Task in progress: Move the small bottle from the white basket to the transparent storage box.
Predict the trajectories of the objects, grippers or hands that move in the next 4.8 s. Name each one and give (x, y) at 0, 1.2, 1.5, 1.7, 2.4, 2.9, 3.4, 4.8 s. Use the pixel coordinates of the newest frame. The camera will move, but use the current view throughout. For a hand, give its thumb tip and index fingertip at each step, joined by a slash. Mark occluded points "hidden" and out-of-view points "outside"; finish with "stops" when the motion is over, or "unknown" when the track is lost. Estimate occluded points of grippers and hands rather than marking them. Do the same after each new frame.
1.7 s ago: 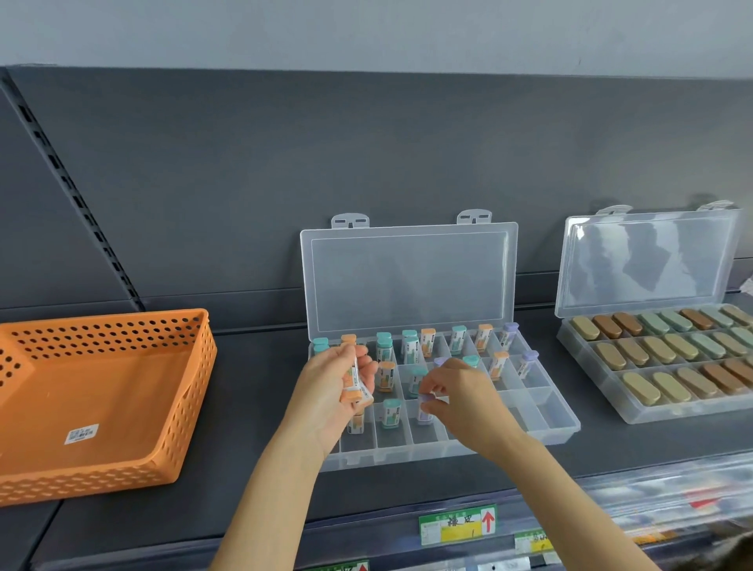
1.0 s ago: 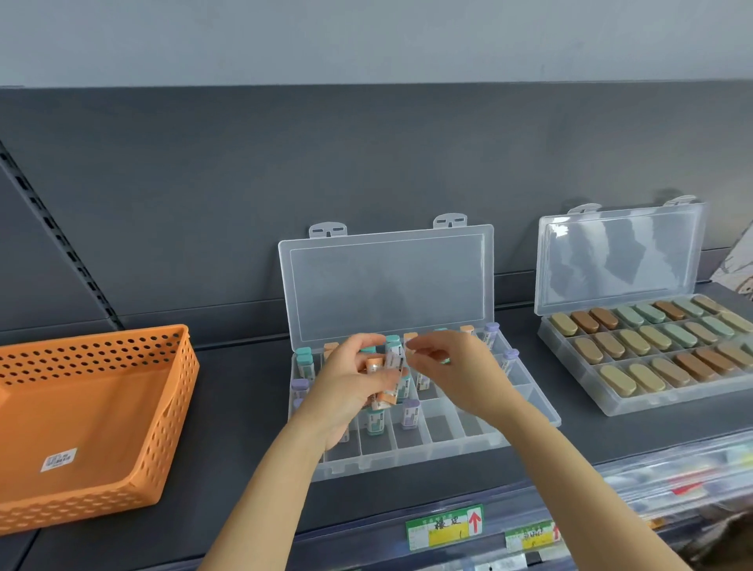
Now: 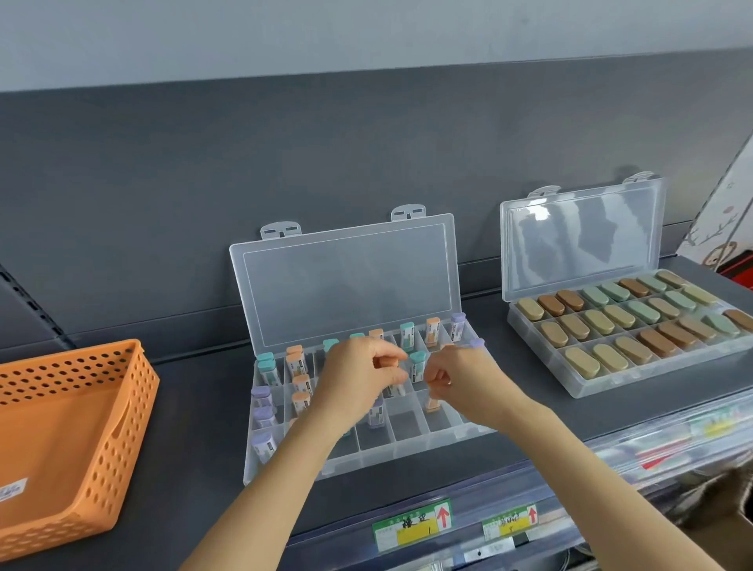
orange-capped small bottle: (392, 374) (401, 405) (398, 404) (397, 406) hidden hidden hidden hidden
left hand: (407, 368)/(408, 352) (409, 402)/(406, 383) (410, 401)/(408, 366) (408, 394)/(403, 347) (226, 447)/(190, 377) outside outside outside
right hand: (434, 376)/(427, 380) (432, 393)/(421, 362) (429, 395)/(418, 353) (425, 392)/(413, 346) (265, 439)/(256, 376) outside outside outside

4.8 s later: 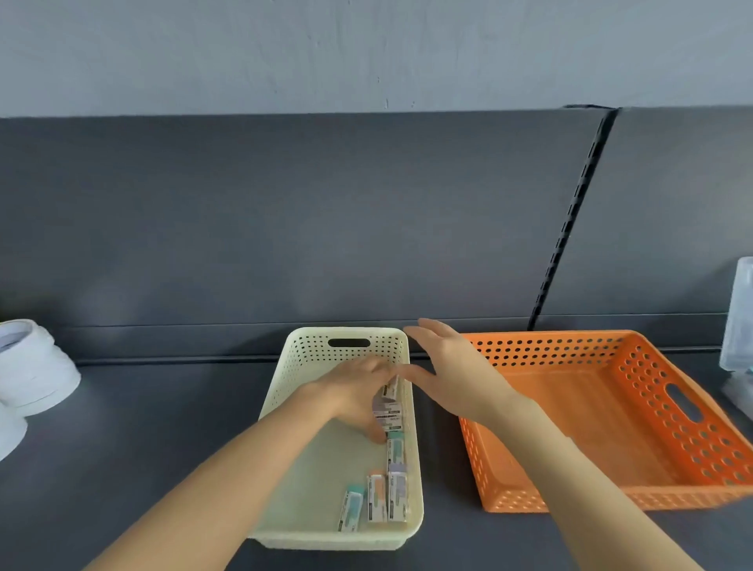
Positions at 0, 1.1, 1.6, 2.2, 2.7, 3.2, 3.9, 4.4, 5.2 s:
purple-capped small bottle: (389, 390) (365, 383) (361, 396) (341, 389) (282, 364) (269, 371) (275, 362) (422, 351) outside
purple-capped small bottle: hidden hidden hidden (338, 398) (270, 364) (260, 394) (267, 385) (409, 380) outside
purple-capped small bottle: (389, 410) (389, 410) (389, 410) (389, 410) (317, 402) (313, 395) (306, 385) (546, 426) outside
purple-capped small bottle: (391, 423) (391, 423) (391, 423) (391, 423) hidden hidden hidden (565, 477) outside
left hand: (388, 442)/(408, 372) (365, 419)/(377, 385) (351, 420)/(377, 388) (331, 404)/(342, 399) (284, 376)/(293, 367) (277, 368)/(285, 371) (283, 358)/(283, 369) (430, 348)/(439, 350) outside
right hand: (394, 361)/(401, 317) (399, 373)/(401, 331) (399, 376)/(400, 333) (385, 358)/(381, 326) (343, 391)/(356, 396) (334, 410)/(334, 384) (332, 375)/(331, 361) (503, 378)/(495, 384) outside

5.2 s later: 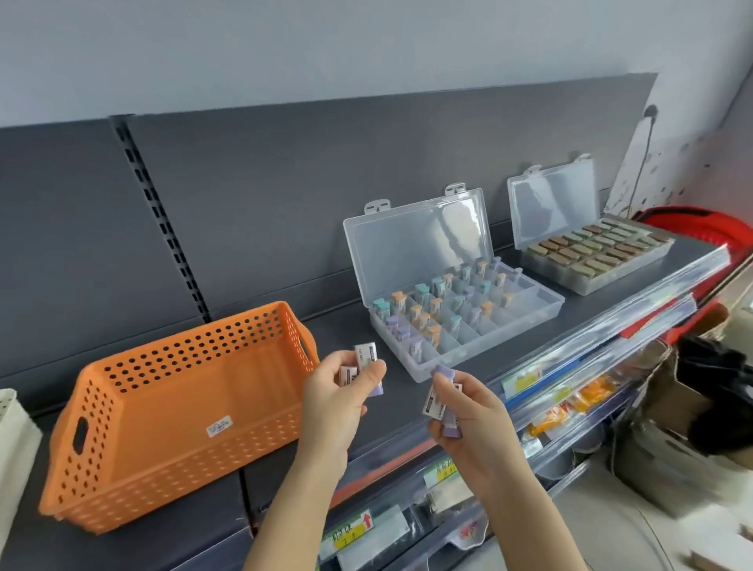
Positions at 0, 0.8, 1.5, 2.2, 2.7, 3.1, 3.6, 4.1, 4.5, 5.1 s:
purple-capped small bottle: (369, 367) (454, 284) (514, 262) (522, 268) (532, 283) (526, 295) stops
purple-capped small bottle: (348, 377) (438, 287) (499, 264) (507, 268) (518, 281) (516, 279) (513, 276) (511, 274) (519, 270) (530, 267)
purple-capped small bottle: (438, 394) (506, 295) (548, 256) (527, 279) stops
purple-capped small bottle: (452, 414) (526, 306) (560, 250) (533, 273) (545, 268) (548, 269) (542, 283) stops
left hand: (380, 359)/(373, 357) (452, 272)/(453, 264) (509, 255)/(504, 251) (520, 264)/(517, 260) (536, 279)/(530, 276) (530, 286)/(519, 279) (533, 289)/(516, 277) (516, 272)/(512, 253) (521, 270)/(524, 265) (536, 266)/(529, 256)
right hand: (429, 376)/(425, 385) (507, 289)/(506, 287) (543, 255)/(542, 252) (521, 277)/(514, 273) (540, 261)/(531, 256) (543, 264)/(538, 259) (537, 281)/(529, 277) (535, 286)/(526, 281) (519, 287)/(509, 284) (528, 268)/(515, 263)

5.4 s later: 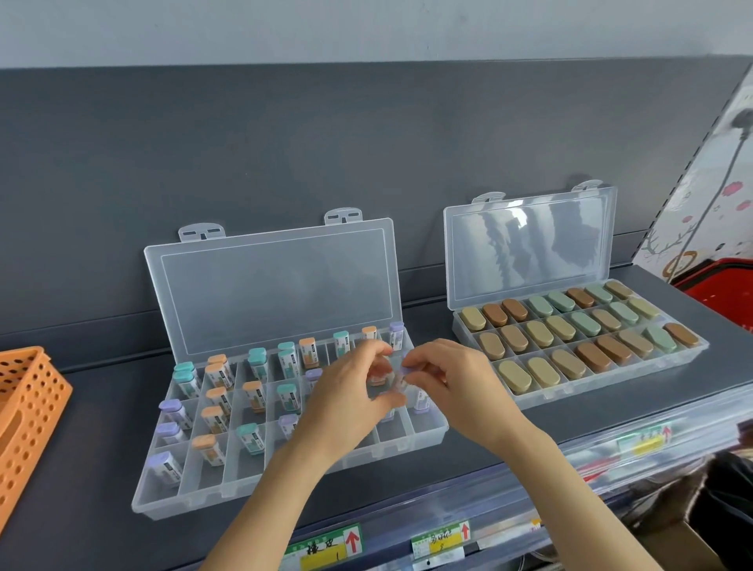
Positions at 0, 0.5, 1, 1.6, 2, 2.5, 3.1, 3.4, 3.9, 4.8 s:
purple-capped small bottle: (402, 377) (425, 394) (426, 400) (426, 397) (426, 397) (426, 397) hidden hidden hidden hidden
left hand: (409, 393)/(395, 349) (398, 411)/(385, 344) (392, 419)/(374, 354) (364, 410)/(340, 347) (293, 441)/(258, 379) outside outside outside outside outside
right hand: (406, 369)/(400, 364) (431, 378)/(424, 374) (419, 398)/(414, 374) (390, 391)/(384, 344) (328, 406)/(318, 367) (37, 570)/(31, 491) outside outside outside outside

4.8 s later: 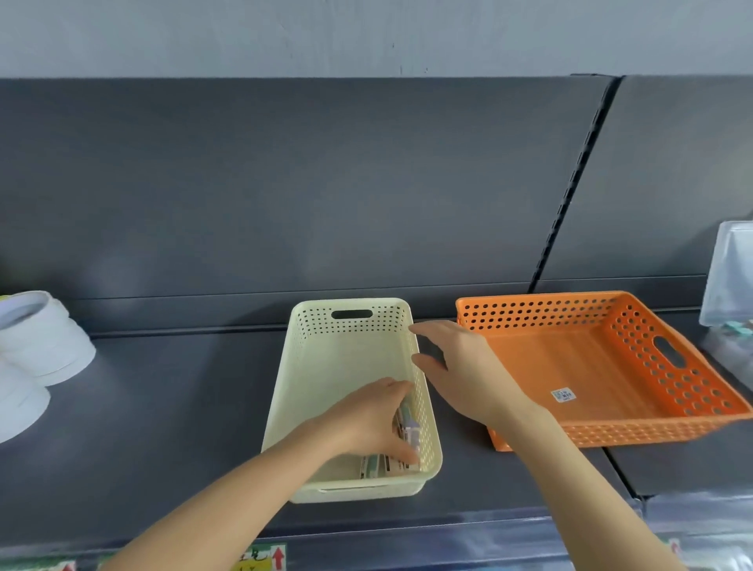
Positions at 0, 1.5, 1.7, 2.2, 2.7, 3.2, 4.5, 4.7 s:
purple-capped small bottle: (411, 438) (327, 380) (325, 377) (316, 368) (307, 360) (301, 361) (422, 321) (531, 330)
teal-capped small bottle: hidden (339, 388) (337, 385) (329, 375) hidden hidden (423, 336) (524, 344)
teal-capped small bottle: (371, 466) (375, 468) (372, 455) (354, 414) (345, 400) (343, 392) (504, 324) (600, 342)
orange-capped small bottle: (393, 464) hidden hidden hidden (355, 413) (355, 401) (506, 369) (619, 372)
left hand: (424, 459)/(415, 390) (327, 382)/(324, 381) (325, 381)/(322, 381) (317, 375)/(315, 372) (305, 367)/(301, 364) (299, 367)/(295, 365) (415, 326)/(413, 320) (519, 335)/(520, 327)
right hand: (415, 351)/(407, 318) (373, 472)/(349, 460) (368, 446)/(353, 437) (357, 417)/(344, 396) (347, 417)/(349, 385) (362, 399)/(355, 390) (481, 328)/(484, 326) (580, 355)/(566, 346)

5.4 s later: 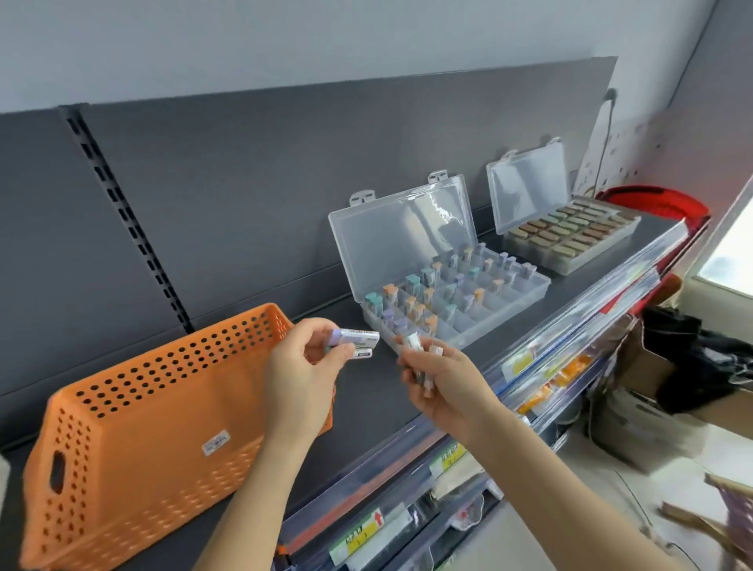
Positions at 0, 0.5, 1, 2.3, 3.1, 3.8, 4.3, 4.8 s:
purple-capped small bottle: (354, 338) (400, 290) (409, 280) (415, 292) (435, 280) (453, 276) (459, 275) (500, 257)
teal-capped small bottle: (359, 353) (404, 300) (416, 288) (422, 300) (442, 289) (459, 285) (463, 283) (478, 267)
teal-capped small bottle: (414, 346) (455, 289) (466, 277) (460, 311) stops
orange-capped small bottle: (432, 365) (472, 283) (482, 268) (473, 303) (496, 279) (490, 293) stops
left hand: (347, 346)/(344, 336) (396, 298)/(394, 289) (404, 287)/(405, 279) (412, 298)/(409, 292) (432, 287)/(433, 279) (448, 281)/(449, 275) (455, 279)/(456, 273) (477, 267)/(473, 247)
right hand: (397, 354)/(398, 348) (441, 281)/(450, 299) (456, 282)/(465, 274) (455, 310)/(445, 295) (488, 276)/(482, 269) (486, 300)/(483, 294) (482, 285)/(472, 268) (506, 264)/(502, 255)

